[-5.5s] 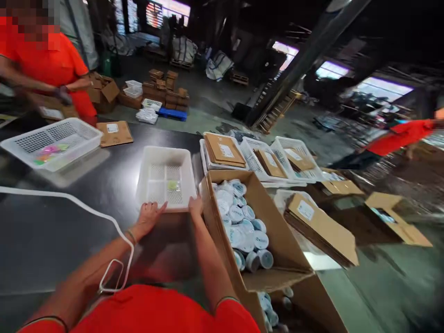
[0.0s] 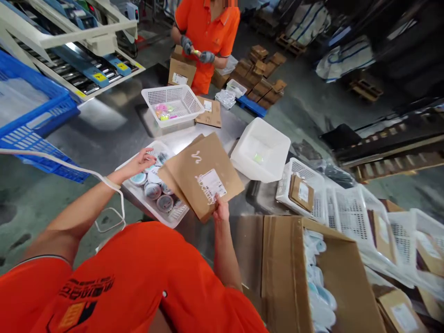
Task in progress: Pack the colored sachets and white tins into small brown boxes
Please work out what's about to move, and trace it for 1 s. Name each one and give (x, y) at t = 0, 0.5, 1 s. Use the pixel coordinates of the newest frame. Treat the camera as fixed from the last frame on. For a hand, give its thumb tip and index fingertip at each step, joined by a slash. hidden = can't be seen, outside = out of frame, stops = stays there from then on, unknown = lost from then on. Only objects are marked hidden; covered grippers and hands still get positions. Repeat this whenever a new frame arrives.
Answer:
stack of flattened brown boxes: (203, 174) (225, 191) (204, 181)
left hand: (154, 163)/(151, 155) (152, 181)/(152, 174) (181, 188)/(175, 178)
right hand: (214, 194)/(215, 192) (224, 201)/(222, 204) (203, 197)/(199, 199)

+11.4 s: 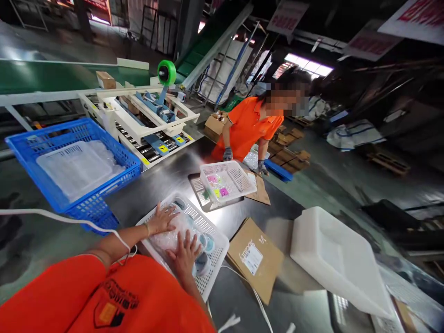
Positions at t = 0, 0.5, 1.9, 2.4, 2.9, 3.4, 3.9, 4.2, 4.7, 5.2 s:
left hand: (175, 227)/(179, 214) (171, 223)/(175, 212) (170, 221)/(175, 211) (170, 219)/(174, 211) (170, 219)/(174, 211) (169, 220)/(174, 211) (170, 221)/(175, 212) (170, 222)/(175, 212) (172, 224)/(178, 213) (173, 225)/(178, 214)

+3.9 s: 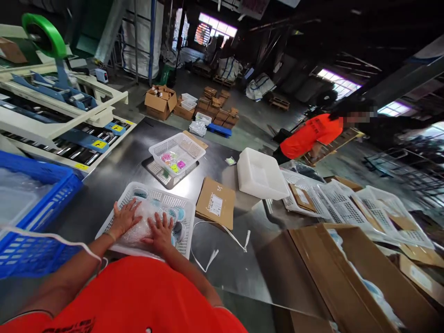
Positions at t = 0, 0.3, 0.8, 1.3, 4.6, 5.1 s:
stack of bubble wrap bags: (141, 225) (141, 225) (146, 226) (145, 226) (100, 201) (100, 201)
single bubble wrap bag: hidden hidden hidden hidden (169, 238) (148, 237)
left hand: (138, 215)/(140, 203) (138, 215)/(141, 204) (141, 216)/(143, 203) (143, 216)/(144, 204) (169, 228)/(166, 226) (148, 224)/(142, 221)
right hand: (142, 237)/(148, 219) (144, 236)/(149, 220) (148, 233)/(151, 220) (152, 230)/(151, 220) (169, 220)/(176, 225) (146, 214)/(152, 216)

